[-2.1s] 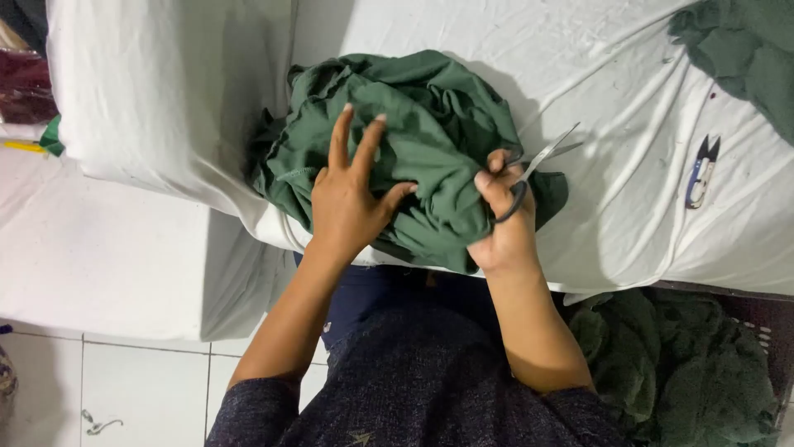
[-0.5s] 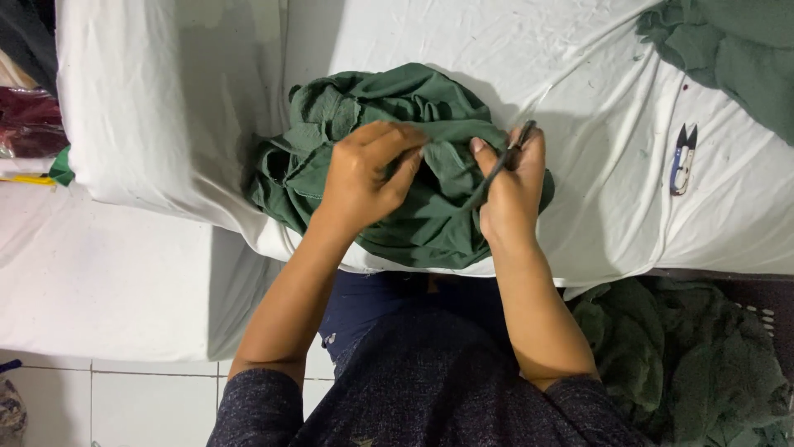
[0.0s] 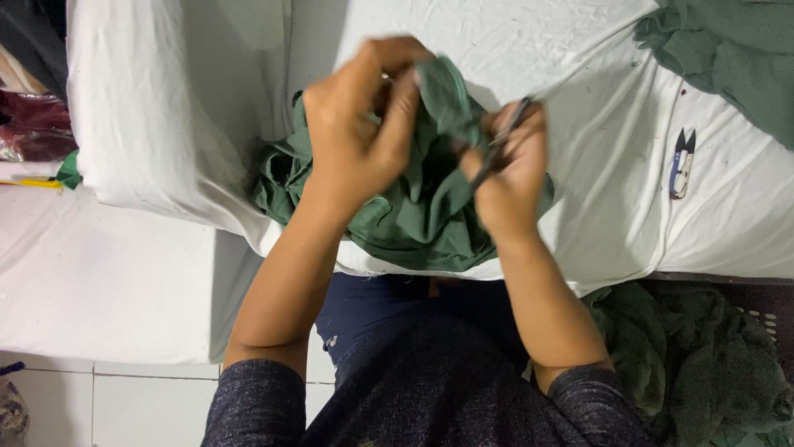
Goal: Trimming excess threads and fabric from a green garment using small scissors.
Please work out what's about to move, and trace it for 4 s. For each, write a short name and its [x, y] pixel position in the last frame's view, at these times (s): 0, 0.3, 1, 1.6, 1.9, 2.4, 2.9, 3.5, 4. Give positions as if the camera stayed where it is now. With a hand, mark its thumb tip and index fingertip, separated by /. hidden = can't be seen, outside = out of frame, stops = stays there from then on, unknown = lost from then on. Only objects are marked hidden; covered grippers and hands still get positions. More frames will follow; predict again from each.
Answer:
green garment: [419, 174] [436, 139] [404, 141] [414, 122] [413, 116] [425, 114] [423, 88] [423, 107] [421, 46]
black-handled scissors: [501, 140] [534, 125] [602, 93] [547, 180] [525, 215] [651, 181] [682, 99] [658, 95] hidden
left hand: [408, 71]/[426, 65] [376, 106]/[361, 81] [258, 114]/[256, 84] [328, 26]/[339, 37] [364, 226]/[363, 181] [337, 205]/[298, 169] [241, 84]/[252, 72] [207, 66]/[206, 82] outside

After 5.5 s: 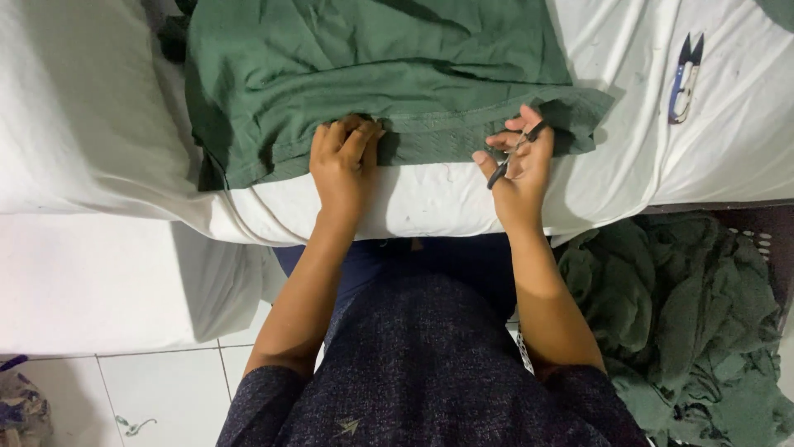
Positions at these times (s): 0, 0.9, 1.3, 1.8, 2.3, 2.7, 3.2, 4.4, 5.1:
green garment: [378, 75] [382, 73] [377, 70] [368, 103] [367, 96] [345, 95] [348, 90] [350, 106] [349, 105]
black-handled scissors: [515, 151] [455, 212] [523, 130] [558, 187] [546, 196] [535, 195] [542, 133] [495, 180] [502, 199]
left hand: [375, 126]/[377, 129] [380, 139]/[380, 126] [266, 124]/[270, 137] [388, 188]/[395, 189] [430, 174]/[433, 180] [350, 168]/[339, 167] [453, 161]/[453, 126] [429, 197]/[434, 180] [424, 193]/[419, 192]
right hand: [476, 150]/[526, 113] [434, 204]/[448, 212] [510, 131]/[539, 120] [513, 182]/[566, 149] [504, 190]/[544, 163] [488, 203]/[555, 148] [506, 133]/[549, 120] [476, 184]/[501, 183] [470, 196]/[492, 191]

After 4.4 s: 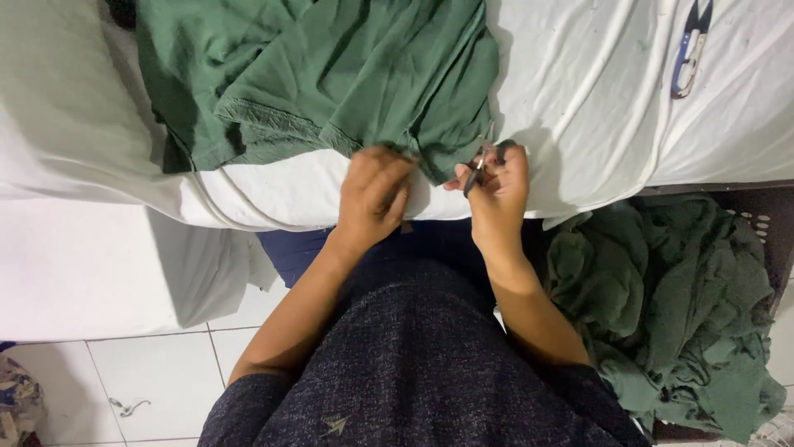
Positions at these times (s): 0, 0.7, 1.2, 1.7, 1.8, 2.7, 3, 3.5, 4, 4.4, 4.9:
green garment: [323, 77] [321, 75] [325, 67] [325, 67] [325, 67] [321, 52] [326, 62] [321, 56] stops
black-handled scissors: [483, 159] [490, 180] [460, 161] [460, 157] [459, 158] [480, 165] [491, 160] [373, 152] [432, 151] [433, 133] [394, 132]
left hand: [411, 178]/[415, 159] [405, 174]/[400, 172] [406, 178]/[409, 167] [398, 172]/[409, 163] [397, 170]/[408, 163] [337, 159]/[345, 159] [283, 137]/[279, 138] [320, 141]/[316, 148] [336, 138]/[327, 151] [344, 134]/[330, 157] [364, 137]/[357, 149]
right hand: [462, 163]/[488, 162] [455, 176]/[479, 171] [426, 161]/[458, 160] [436, 156]/[463, 151] [437, 156]/[465, 153] [452, 158]/[477, 155] [459, 157]/[495, 157] [355, 153]/[382, 142] [391, 132]/[425, 131] [394, 120]/[425, 117] [362, 137]/[394, 119]

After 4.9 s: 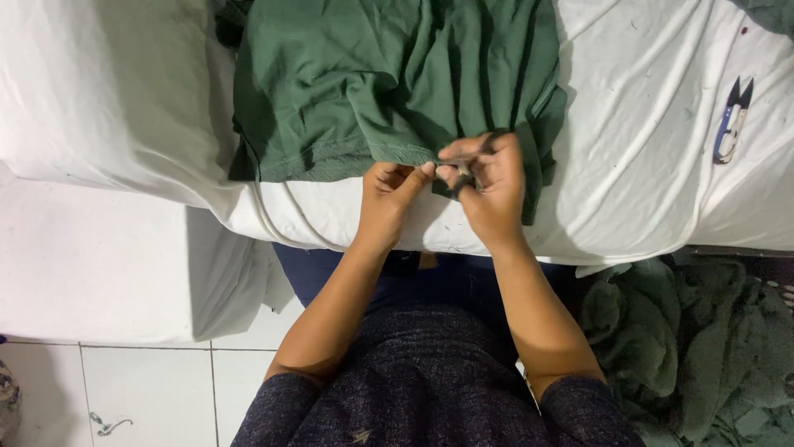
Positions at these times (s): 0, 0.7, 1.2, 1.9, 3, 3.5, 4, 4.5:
black-handled scissors: [465, 164] [475, 157] [509, 138] [526, 136] [439, 165] [437, 165] [440, 163] [457, 147]
left hand: [428, 167]/[419, 177] [398, 140]/[399, 132] [404, 154]/[403, 139] [368, 161]/[367, 164] [394, 167]/[377, 173] [398, 173]/[380, 166] [398, 175]/[376, 171] [397, 170]/[374, 165]
right hand: [434, 165]/[468, 151] [446, 159]/[473, 150] [478, 134]/[512, 127] [498, 136]/[535, 130] [452, 183]/[464, 152] [447, 180]/[465, 149] [454, 172]/[466, 152] [453, 168]/[477, 134]

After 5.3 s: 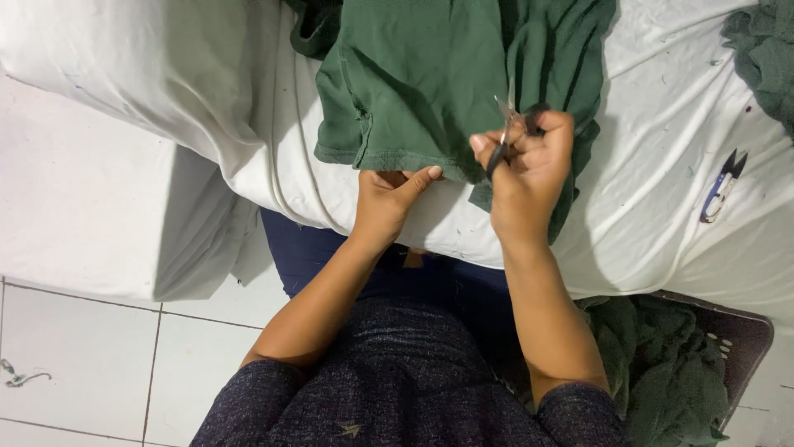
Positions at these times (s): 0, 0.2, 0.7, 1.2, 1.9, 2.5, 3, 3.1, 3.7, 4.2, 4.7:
black-handled scissors: [509, 132] [508, 162] [503, 145] [487, 151] [450, 154] [442, 167] [445, 168] [446, 168] [450, 165] [467, 154] [438, 171]
left hand: [437, 170]/[426, 194] [442, 171]/[431, 194] [405, 159]/[397, 127] [396, 161]/[363, 147] [370, 140]/[346, 111] [371, 135]/[355, 108] [374, 139]/[358, 113] [376, 139]/[358, 113] [376, 139]/[358, 112] [371, 139]/[368, 120] [382, 146]/[378, 126]
right hand: [477, 132]/[523, 123] [463, 163]/[515, 139] [482, 150]/[525, 135] [473, 173]/[513, 152] [426, 181]/[453, 164] [458, 188]/[474, 167] [469, 183]/[478, 166] [467, 183]/[475, 166] [468, 173]/[482, 164] [448, 174]/[490, 158] [448, 194]/[471, 178]

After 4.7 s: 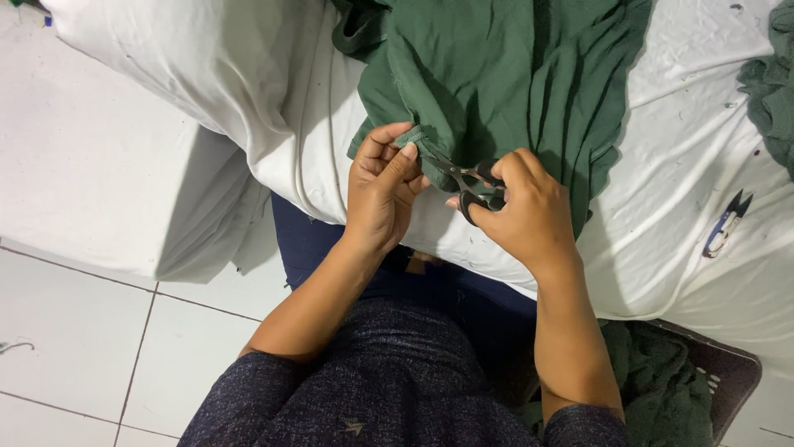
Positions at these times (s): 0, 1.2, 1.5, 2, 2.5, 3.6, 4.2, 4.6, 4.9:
green garment: [499, 87] [498, 89] [498, 89] [500, 92] [503, 99] [510, 111] stops
black-handled scissors: [462, 178] [461, 180] [461, 180] [460, 187] [455, 192] [449, 197] stops
left hand: [411, 147]/[408, 127] [415, 150]/[411, 133] [417, 151]/[411, 132] [417, 150]/[415, 144] [423, 159]/[426, 146] [439, 158]/[442, 152] [434, 157]/[439, 151] [433, 153]/[438, 153] [438, 152]/[445, 145]
right hand: [468, 201]/[494, 188] [471, 199]/[490, 195] [474, 198]/[491, 195] [463, 212]/[486, 203] [457, 213]/[478, 210] [446, 219]/[461, 221] stops

